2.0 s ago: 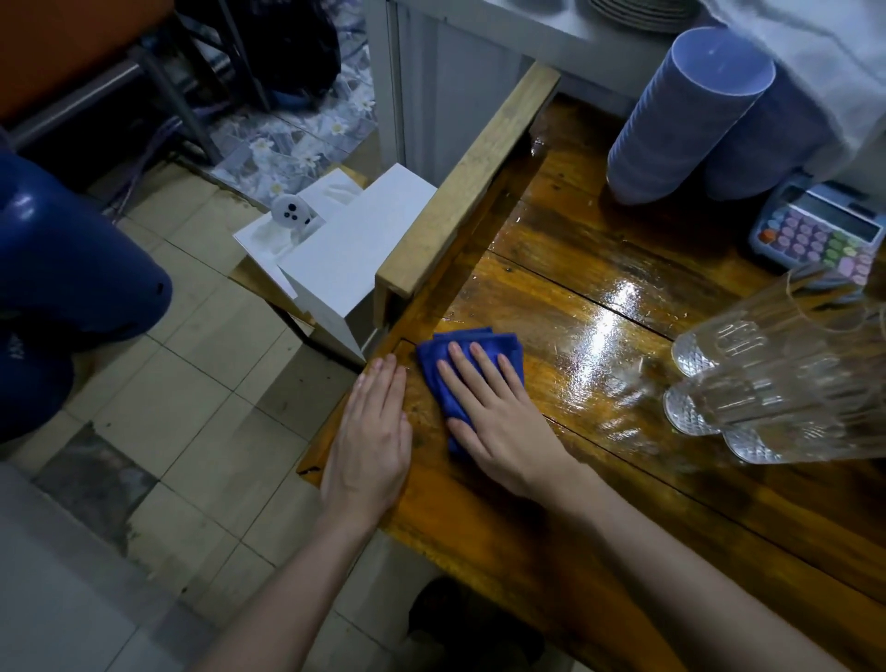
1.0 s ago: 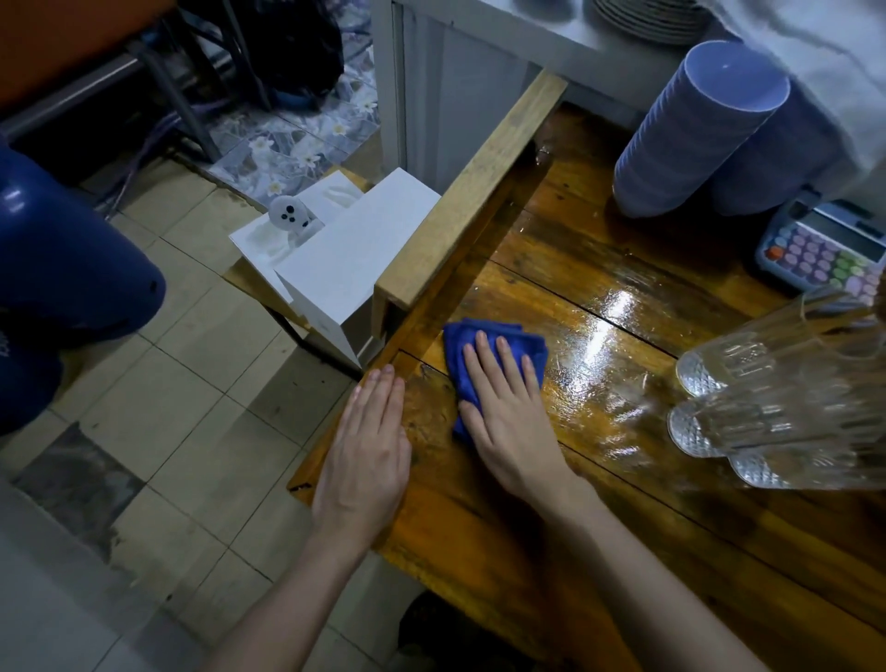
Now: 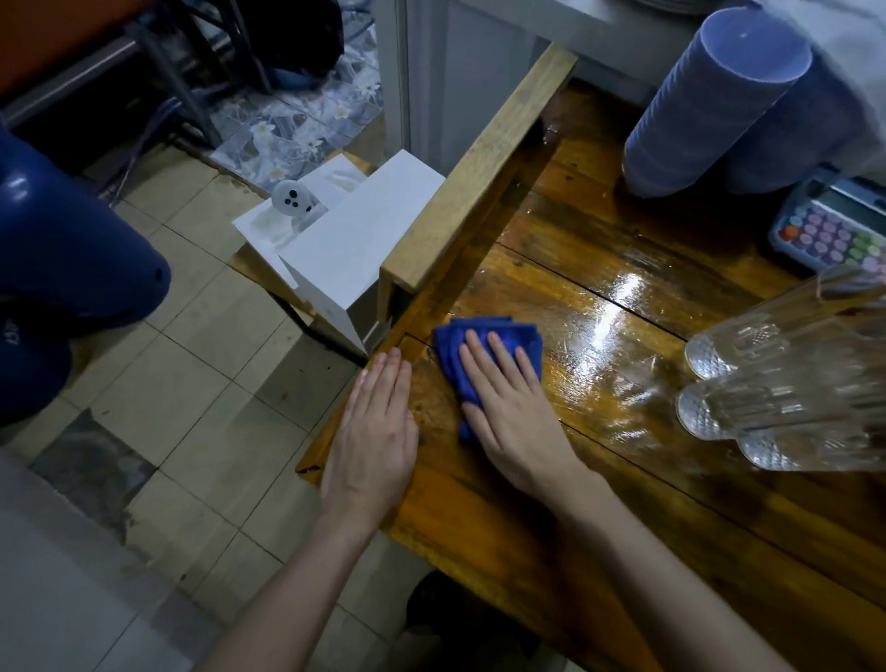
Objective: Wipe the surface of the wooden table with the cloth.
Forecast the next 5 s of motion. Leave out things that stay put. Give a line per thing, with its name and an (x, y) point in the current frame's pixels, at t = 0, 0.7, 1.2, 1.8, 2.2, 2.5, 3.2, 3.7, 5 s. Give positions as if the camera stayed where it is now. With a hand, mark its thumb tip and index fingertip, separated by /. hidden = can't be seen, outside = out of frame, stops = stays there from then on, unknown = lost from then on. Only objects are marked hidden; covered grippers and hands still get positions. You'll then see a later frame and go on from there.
blue folded cloth: (486, 360) (475, 398) (749, 551) (579, 499) (868, 629) (845, 551) outside (819, 584) outside
left hand: (405, 405)/(401, 359) (407, 408)/(401, 363) (493, 437)/(483, 381) (495, 438)/(484, 386) (564, 460)/(558, 410) (626, 503)/(614, 446) (629, 507)/(613, 448) (631, 507)/(615, 448) (533, 478)/(510, 420)
right hand: (473, 406)/(475, 350) (444, 432)/(456, 377) (700, 567)/(727, 522) (557, 551)/(571, 490) (825, 643)/(846, 590) (796, 560)/(818, 515) outside (782, 619)/(791, 558) (826, 643)/(836, 576)

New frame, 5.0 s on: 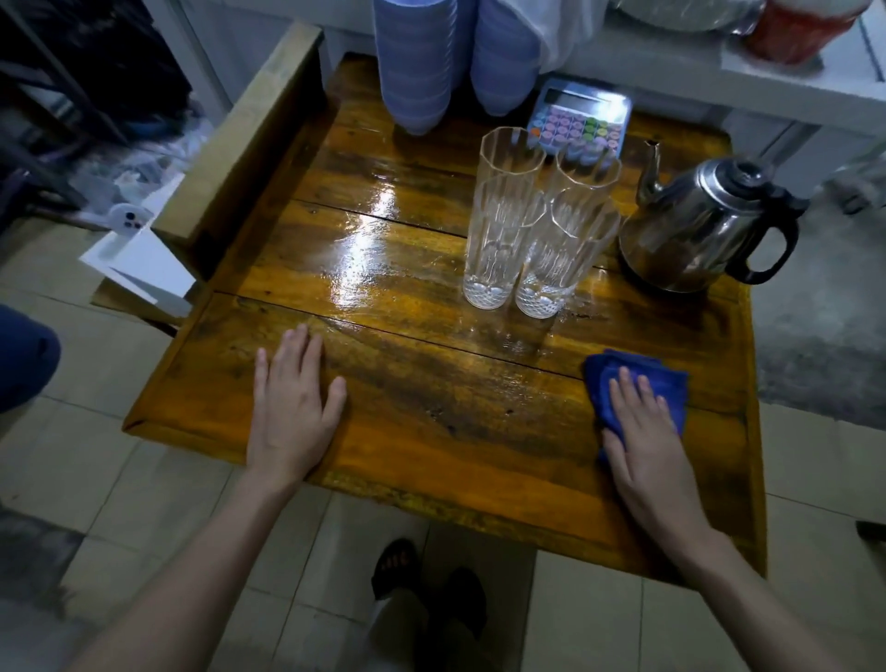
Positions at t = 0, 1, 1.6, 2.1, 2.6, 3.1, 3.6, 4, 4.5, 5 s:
blue folded cloth: (633, 394) (583, 370) (652, 387) (483, 401) (672, 372) (482, 405) (535, 375) (348, 370) (369, 302) (321, 290)
left hand: (340, 373)/(317, 334) (339, 372)/(314, 333) (339, 372)/(314, 332) (339, 374)/(313, 334) (340, 373)/(315, 332) (338, 373)/(315, 332) (281, 358)/(267, 304) (267, 337)/(249, 288) (258, 314)/(244, 267) (242, 305)/(244, 269)
right hand: (595, 428)/(602, 380) (526, 410)/(552, 354) (627, 419)/(641, 370) (471, 452)/(469, 393) (633, 401)/(649, 357) (476, 465)/(468, 405) (490, 413)/(511, 365) (343, 429)/(342, 371) (338, 342)/(359, 296) (323, 321)/(319, 281)

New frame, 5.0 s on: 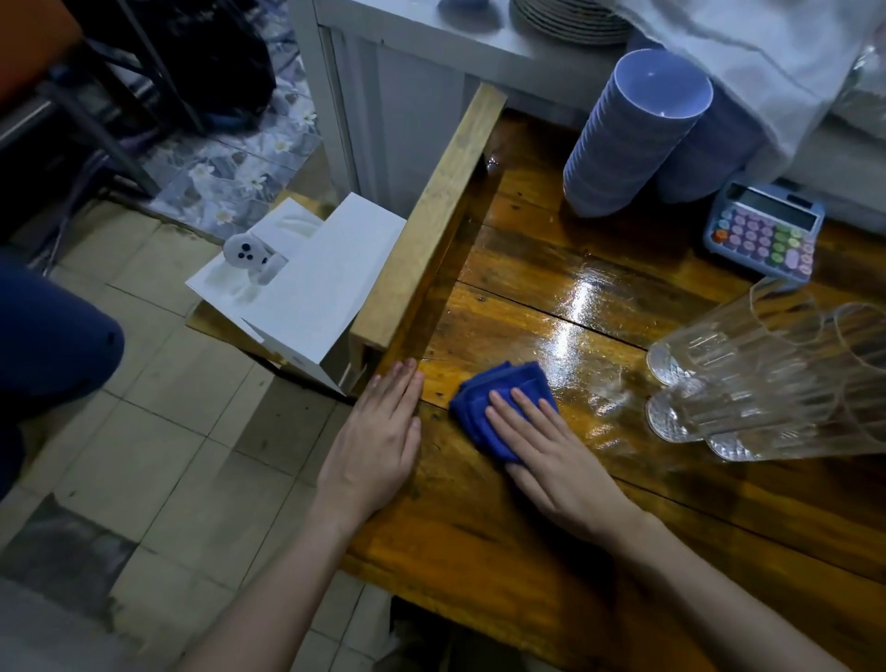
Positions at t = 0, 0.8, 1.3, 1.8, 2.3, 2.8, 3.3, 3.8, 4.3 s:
blue folded cloth: (503, 406) (532, 391) (486, 317) (539, 354) (535, 429) (472, 438) (592, 443) (689, 538) (591, 530)
left hand: (419, 414)/(417, 368) (419, 414)/(416, 367) (419, 416)/(416, 367) (415, 414)/(403, 364) (412, 413)/(402, 368) (409, 415)/(403, 373) (476, 454)/(483, 411) (479, 457)/(485, 413) (552, 492)/(559, 457)
right hand: (507, 445)/(496, 391) (514, 424)/(531, 374) (459, 348)/(470, 302) (509, 380)/(517, 335) (528, 483)/(523, 428) (461, 494)/(462, 441) (570, 471)/(574, 425) (663, 570)/(671, 515) (565, 588)/(569, 528)

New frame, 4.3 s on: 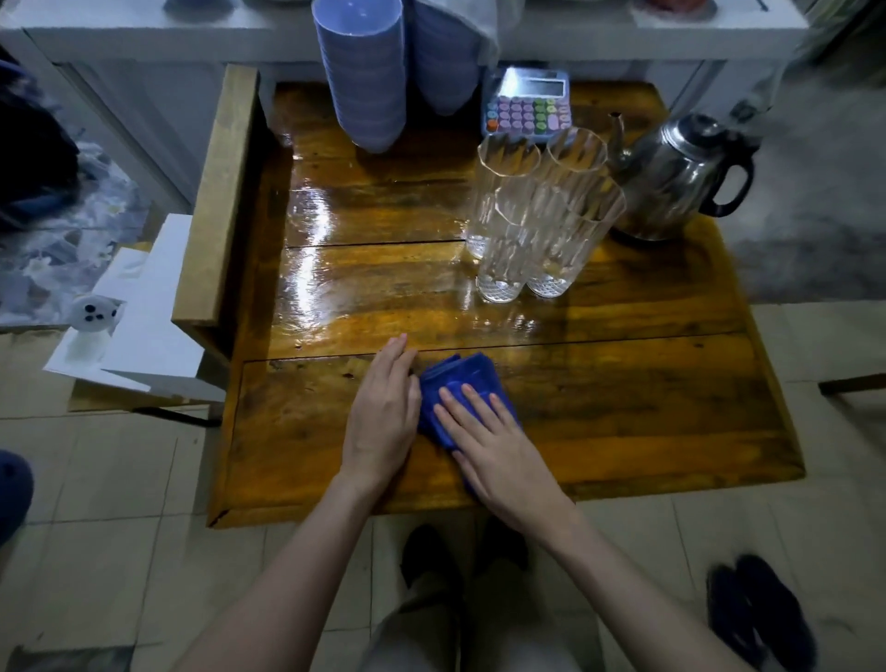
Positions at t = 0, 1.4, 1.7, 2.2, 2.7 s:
blue folded cloth: (461, 395) (529, 369) (612, 379) (575, 367) (702, 374)
left hand: (411, 377)/(411, 349) (453, 388)/(435, 353) (454, 389)/(433, 355) (499, 389)/(483, 352) (514, 381)/(502, 339)
right hand: (457, 449)/(444, 402) (530, 410)/(509, 370) (619, 414)/(604, 373) (568, 406)/(553, 365) (698, 400)/(681, 359)

